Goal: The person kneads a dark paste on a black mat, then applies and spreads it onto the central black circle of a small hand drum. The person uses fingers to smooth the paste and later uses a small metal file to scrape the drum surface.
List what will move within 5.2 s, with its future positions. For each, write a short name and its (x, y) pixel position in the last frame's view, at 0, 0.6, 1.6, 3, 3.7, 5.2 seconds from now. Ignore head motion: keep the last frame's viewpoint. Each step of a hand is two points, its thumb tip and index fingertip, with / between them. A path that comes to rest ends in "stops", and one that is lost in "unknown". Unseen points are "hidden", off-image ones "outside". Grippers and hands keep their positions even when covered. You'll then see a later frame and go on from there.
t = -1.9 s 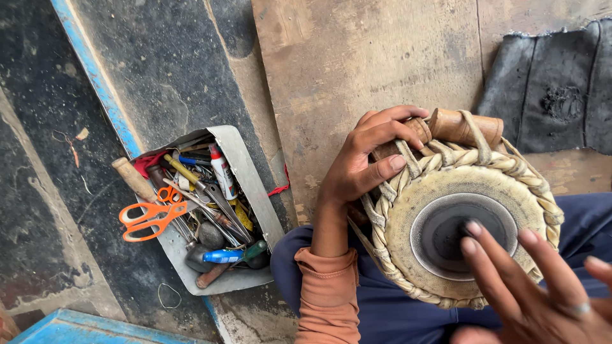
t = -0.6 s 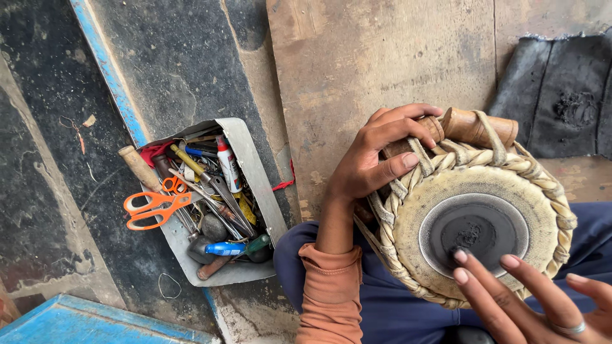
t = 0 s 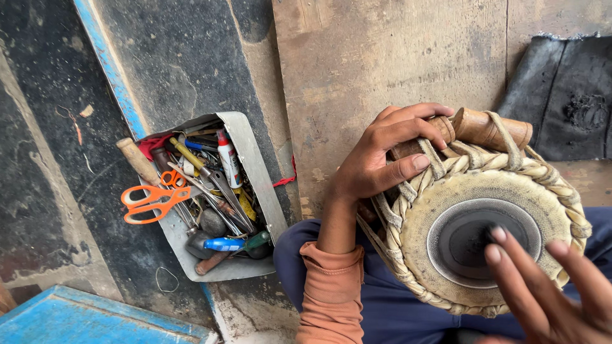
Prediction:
right hand: (497, 289)/(484, 259) (466, 330)/(475, 249) (499, 303)/(481, 271) (499, 297)/(487, 262) (487, 288)/(477, 254) (485, 311)/(485, 255)

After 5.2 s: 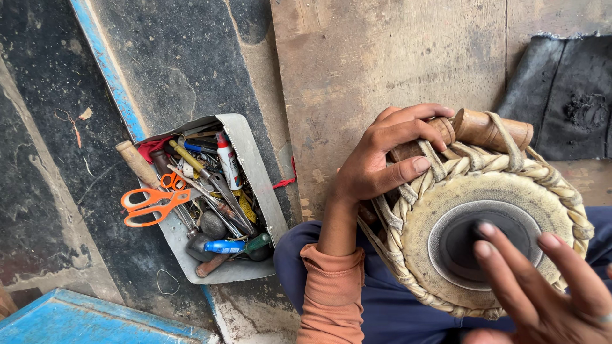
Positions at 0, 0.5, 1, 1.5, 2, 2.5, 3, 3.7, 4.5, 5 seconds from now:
left hand: (423, 170)/(436, 151) (422, 168)/(436, 151) (421, 167)/(436, 149) (419, 170)/(434, 149) (419, 172)/(432, 152) (416, 171)/(430, 153) (414, 172)/(428, 154) (405, 157)/(397, 134) (419, 211)/(442, 149) (421, 209)/(439, 147)
right hand: (484, 312)/(484, 255) (473, 299)/(460, 254) (481, 307)/(472, 271) (486, 319)/(500, 250) (457, 329)/(463, 248) (474, 296)/(469, 267) (482, 333)/(507, 255) (559, 234)/(597, 144) (476, 335)/(473, 243) (486, 290)/(475, 256)

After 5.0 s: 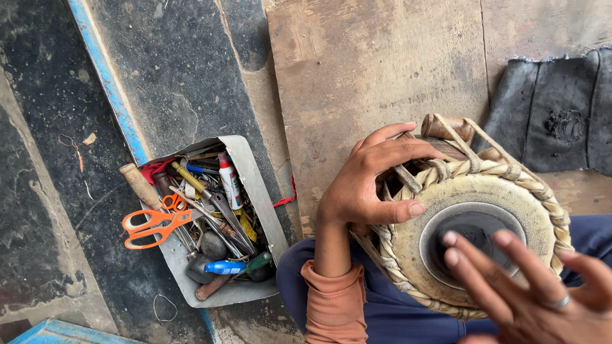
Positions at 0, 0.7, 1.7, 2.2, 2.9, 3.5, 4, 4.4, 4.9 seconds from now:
left hand: (416, 214)/(429, 156) (412, 213)/(430, 158) (412, 212)/(429, 160) (410, 212)/(430, 155) (407, 211)/(429, 156) stops
right hand: (483, 291)/(469, 258) (502, 281)/(496, 253) (490, 308)/(471, 280) (526, 304)/(514, 268) (521, 313)/(509, 265) outside/(479, 254) (493, 299)/(490, 255) (470, 300)/(472, 278) (476, 311)/(470, 272)

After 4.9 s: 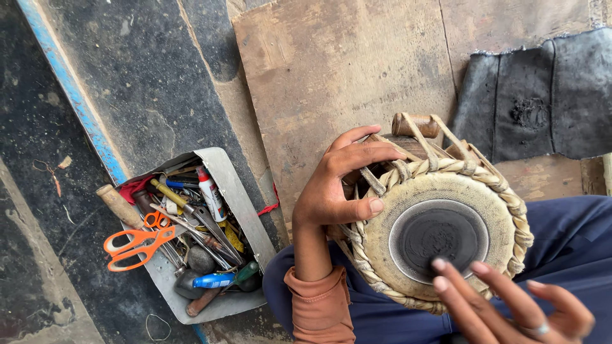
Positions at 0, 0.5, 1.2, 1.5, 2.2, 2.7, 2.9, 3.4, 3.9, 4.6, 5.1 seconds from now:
right hand: (452, 306)/(444, 269) (453, 310)/(447, 270) (453, 293)/(435, 258) (473, 306)/(463, 270) outside/(443, 274) outside/(484, 256) (458, 327)/(452, 250) (452, 302)/(444, 259) outside/(437, 258) (446, 322)/(467, 237) (428, 335)/(436, 248)

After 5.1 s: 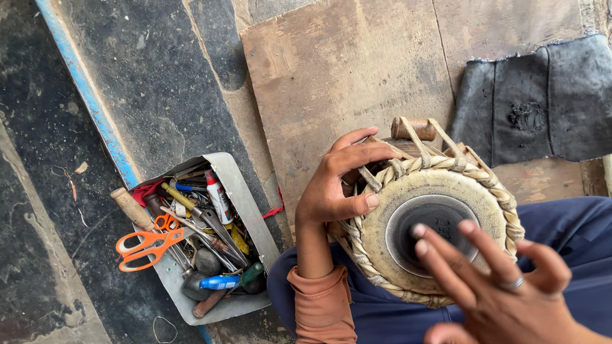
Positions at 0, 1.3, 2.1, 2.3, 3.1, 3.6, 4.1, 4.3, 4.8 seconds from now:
left hand: (372, 206)/(391, 153) (372, 207)/(392, 156) (377, 209)/(389, 160) (377, 209)/(372, 180) (405, 195)/(428, 165) stops
right hand: (426, 328)/(432, 242) (440, 298)/(432, 262) (517, 325)/(535, 233) (516, 212)/(541, 134) (456, 307)/(447, 272) (455, 314)/(451, 250) (457, 301)/(443, 272) (456, 294)/(438, 258) (470, 309)/(459, 278)

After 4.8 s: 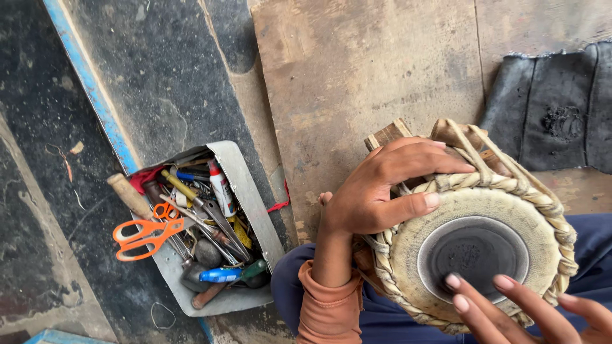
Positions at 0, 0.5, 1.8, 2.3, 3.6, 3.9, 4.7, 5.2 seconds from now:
small hand drum (tabla): (469, 237) (474, 238) (474, 237) (472, 238) (479, 236) (482, 247) (475, 244) (472, 241)
left hand: (435, 207)/(460, 177) (436, 208)/(462, 176) (437, 207)/(463, 177) (435, 208)/(461, 176) (418, 215)/(421, 182) (428, 209)/(440, 168) (435, 212)/(458, 165) (434, 210)/(457, 167)
right hand: (487, 328)/(479, 295) (516, 295)/(494, 271) (484, 319)/(469, 285) (499, 308)/(493, 271) (585, 296)/outside (553, 325)/(589, 227) outside/(504, 276) (483, 334)/(491, 250)

